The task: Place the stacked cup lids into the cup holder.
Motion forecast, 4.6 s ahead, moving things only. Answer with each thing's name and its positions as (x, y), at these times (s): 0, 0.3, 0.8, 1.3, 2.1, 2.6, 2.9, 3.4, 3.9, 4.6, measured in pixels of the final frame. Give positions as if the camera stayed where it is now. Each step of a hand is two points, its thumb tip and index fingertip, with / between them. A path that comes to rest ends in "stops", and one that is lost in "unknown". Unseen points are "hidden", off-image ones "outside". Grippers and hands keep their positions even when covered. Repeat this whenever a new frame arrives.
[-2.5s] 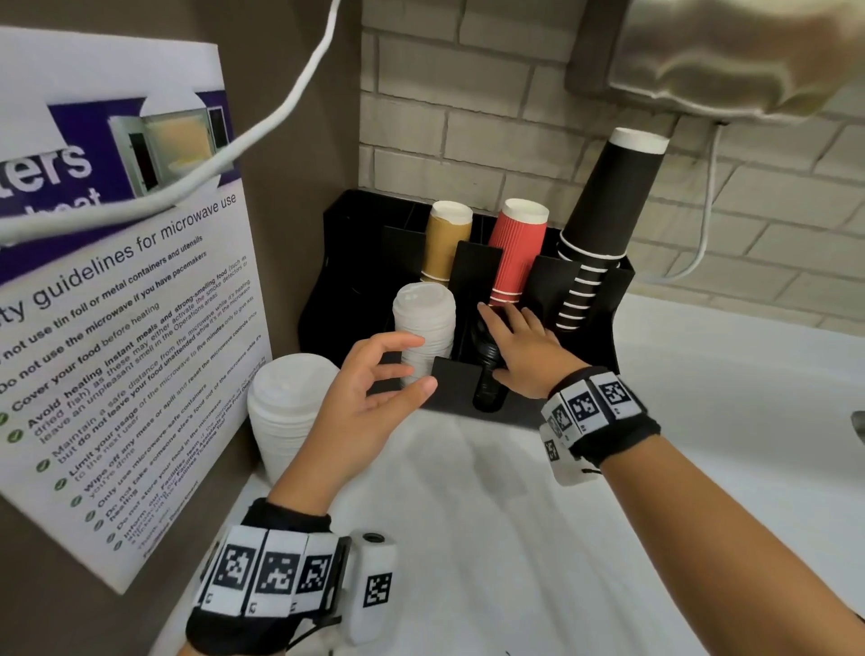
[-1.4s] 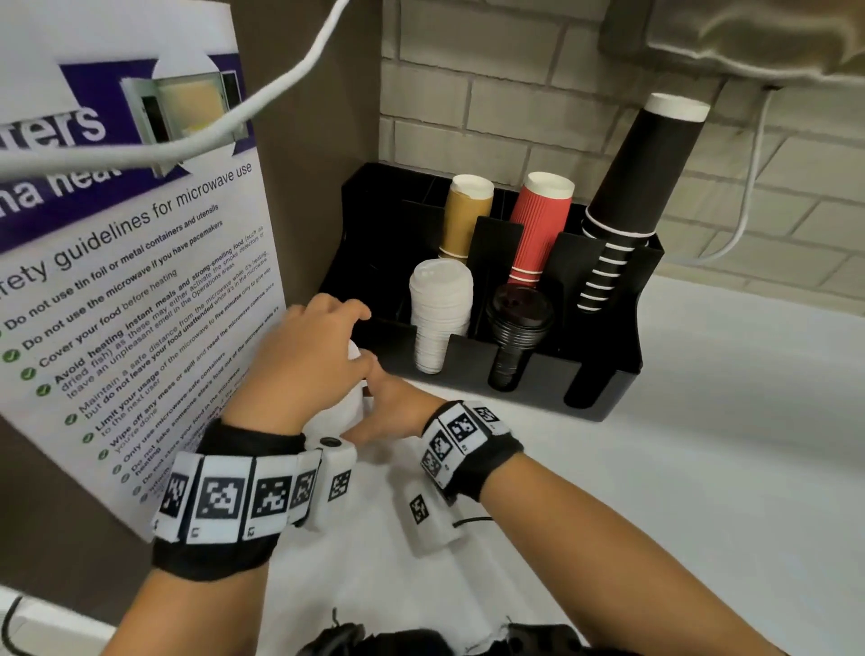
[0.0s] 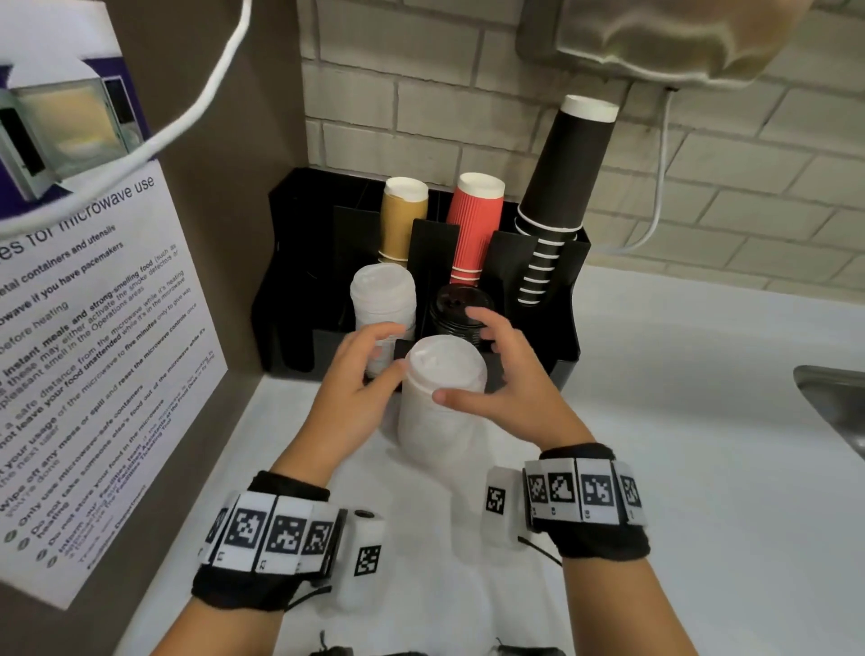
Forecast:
small bunch of white lids: hidden hidden (440, 337) (471, 351) (534, 323) (519, 367) (525, 377) (533, 372) stops
small bunch of white lids: hidden hidden hidden hidden hidden hidden hidden (436, 373) (450, 345) (451, 363)
left hand: (403, 360)/(410, 328) (391, 359)/(395, 332) (460, 400)/(409, 296) (488, 411)/(448, 294) (402, 355)/(389, 320) (398, 351)/(393, 323) (393, 356)/(392, 327) (391, 359)/(389, 331) (448, 400)/(413, 315) (463, 424)/(430, 305)
right hand: (434, 398)/(468, 309) (413, 407)/(435, 324) (416, 369)/(439, 287) (467, 373)/(462, 303) (529, 360)/(537, 295) (518, 390)/(517, 351) (524, 369)/(527, 364) (411, 412)/(443, 356) (423, 366)/(455, 326) (446, 401)/(444, 313)

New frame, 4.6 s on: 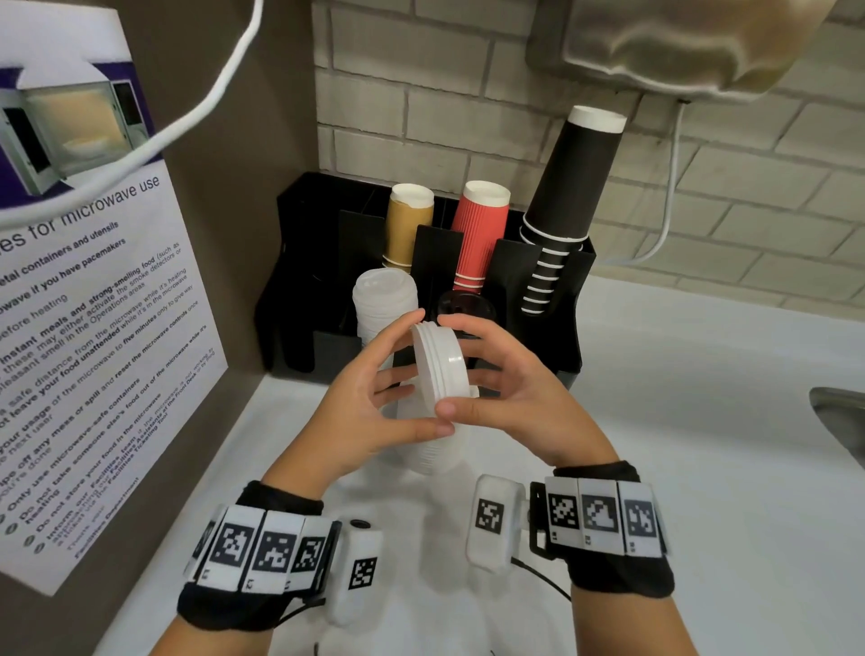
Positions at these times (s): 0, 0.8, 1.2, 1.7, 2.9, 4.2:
small bunch of white lids: (442, 369) (524, 326) (520, 361) (520, 376) (526, 366) (526, 366)
left hand: (453, 431)/(426, 310) (377, 365)/(372, 325) (375, 362)/(375, 329) (371, 367)/(370, 335) (365, 369)/(363, 337) (445, 434)/(418, 321)
right hand: (436, 408)/(439, 319) (521, 362)/(520, 303) (520, 397)/(519, 336) (523, 406)/(514, 351) (415, 412)/(449, 362) (433, 405)/(438, 326)

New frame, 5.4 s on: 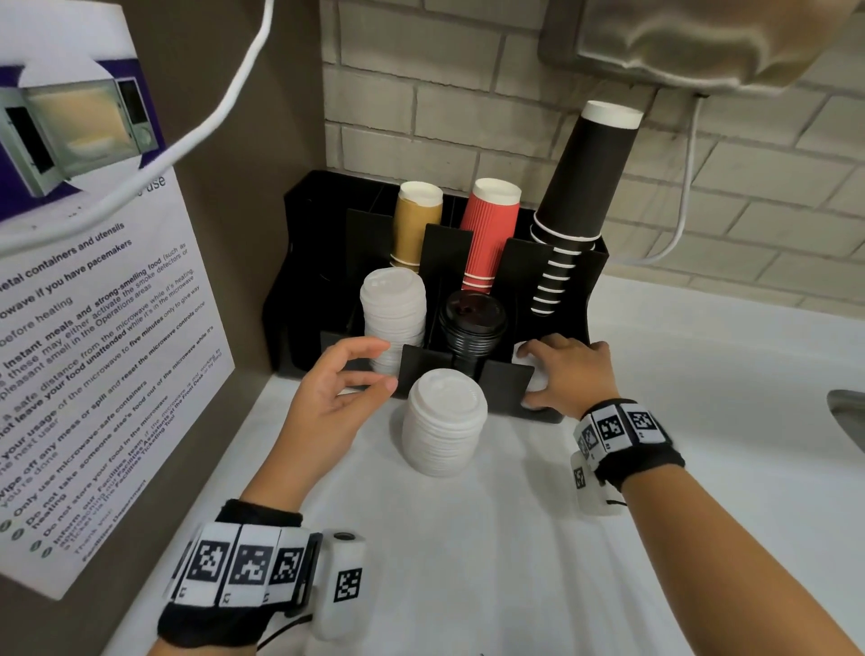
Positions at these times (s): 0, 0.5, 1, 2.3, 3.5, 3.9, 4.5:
small bunch of white lids: hidden hidden (434, 399) (482, 400) (536, 355) (533, 361) (542, 366)
left hand: (391, 380)/(390, 347) (386, 380)/(384, 348) (391, 380)/(390, 347) (491, 444)/(464, 332) (423, 392)/(418, 353) (418, 389)/(415, 356) (411, 377)/(410, 346)
right hand: (521, 397)/(520, 351) (469, 387)/(475, 365) (414, 431)/(444, 378) (483, 418)/(485, 333) (534, 385)/(530, 333) (532, 389)/(533, 350) (422, 436)/(447, 389)

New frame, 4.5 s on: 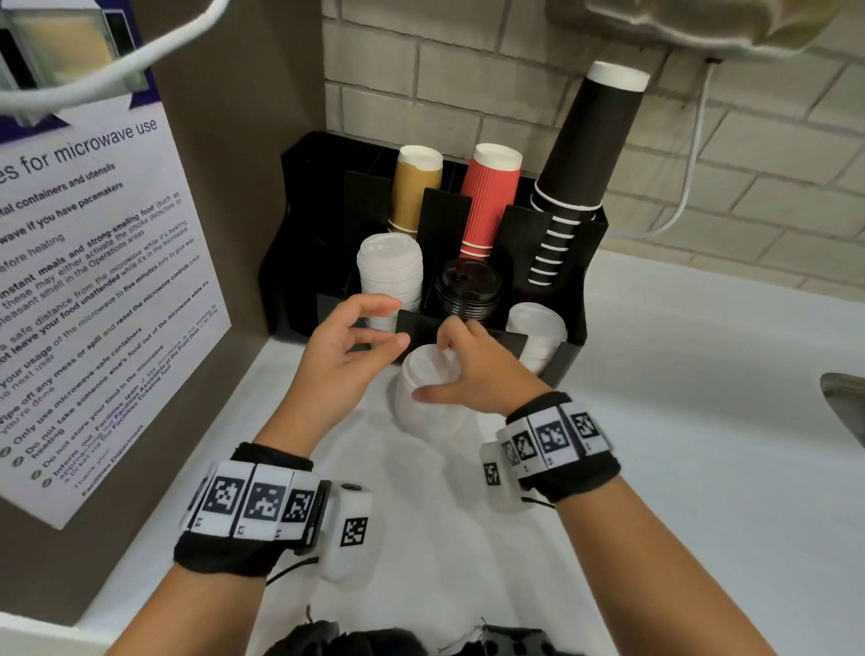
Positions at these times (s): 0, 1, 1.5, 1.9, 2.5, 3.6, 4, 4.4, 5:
small bunch of white lids: (430, 369) (438, 349) (429, 352) (428, 349) (542, 290) (536, 308) (534, 315) stops
small bunch of white lids: hidden hidden hidden hidden hidden hidden (416, 383) (431, 364) (427, 351)
left hand: (403, 337)/(403, 305) (453, 391)/(425, 293) (442, 385)/(421, 295) (449, 400)/(425, 295) (394, 330)/(389, 299) (390, 330)/(389, 304) (385, 331)/(385, 305) (389, 342)/(384, 308) (441, 404)/(421, 303)
right hand: (414, 397)/(440, 353) (440, 356)/(442, 300) (433, 361)/(432, 300) (424, 374)/(435, 305) (534, 313)/(537, 261) (493, 332)/(497, 301) (400, 421)/(426, 367) (415, 389)/(446, 345) (420, 370)/(427, 304)

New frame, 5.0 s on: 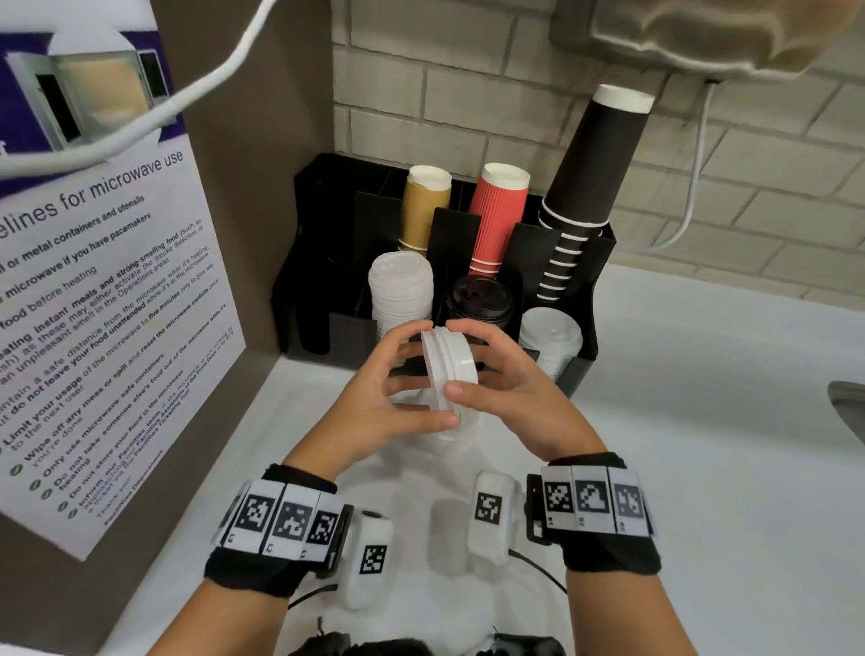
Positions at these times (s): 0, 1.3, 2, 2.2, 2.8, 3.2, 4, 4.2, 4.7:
small bunch of white lids: (450, 373) (543, 322) (554, 325) (554, 325) (554, 325) (554, 325) (554, 325) (554, 325) hidden
small bunch of white lids: hidden hidden hidden (437, 407) (447, 396) (462, 381) (531, 317) (583, 284) (549, 311)
left hand: (460, 424)/(436, 322) (421, 372)/(418, 334) (416, 365)/(415, 333) (416, 370)/(418, 338) (415, 372)/(408, 341) (467, 426)/(445, 326) (458, 407)/(426, 312) (435, 389)/(415, 319) (433, 393)/(414, 328)
right hand: (440, 390)/(443, 324) (543, 359)/(536, 298) (467, 377)/(472, 350) (417, 454)/(419, 384) (431, 428)/(436, 364) (437, 400)/(440, 335) (502, 325)/(533, 273) (557, 295)/(578, 250) (542, 334)/(538, 280)

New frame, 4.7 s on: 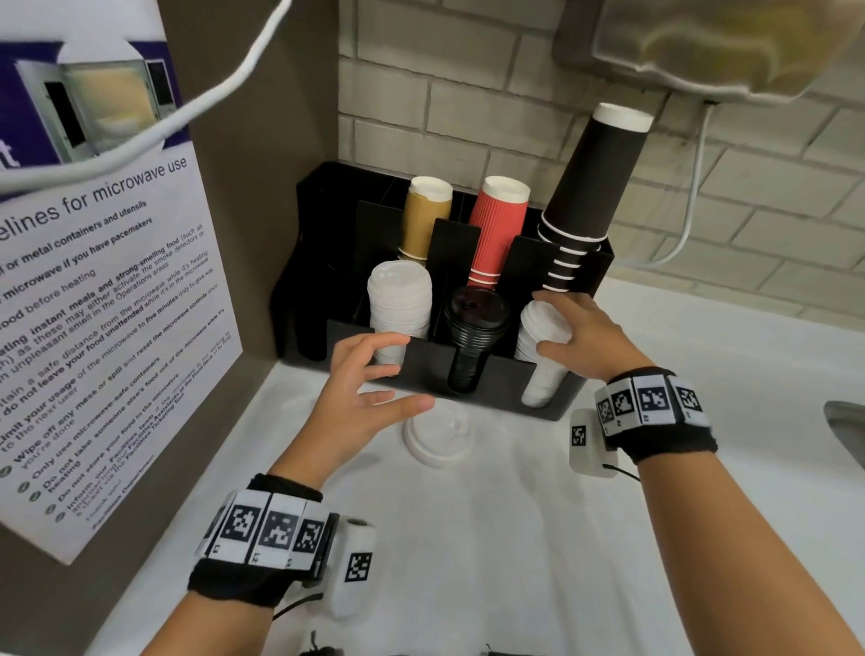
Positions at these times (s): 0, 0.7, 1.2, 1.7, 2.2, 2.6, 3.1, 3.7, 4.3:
stack of white cup lids: (441, 434) (441, 434) (441, 434) (441, 434) (426, 432) (447, 386) (465, 396) (471, 389) (584, 291)
small bunch of white lids: (545, 325) (537, 329) (536, 330) (560, 336) stops
left hand: (428, 404)/(411, 338) (422, 402)/(406, 340) (426, 397)/(411, 341) (408, 376)/(403, 338) (394, 375)/(390, 339) (444, 427)/(426, 336) (468, 439)/(455, 339) (482, 443)/(466, 335) (406, 374)/(403, 341)
right hand: (539, 346)/(537, 292) (522, 343)/(525, 307) (522, 349)/(532, 293) (498, 348)/(505, 293) (418, 475)/(413, 406) (427, 400)/(433, 340) (457, 412)/(457, 343) (455, 415)/(461, 339) (567, 305)/(574, 257)

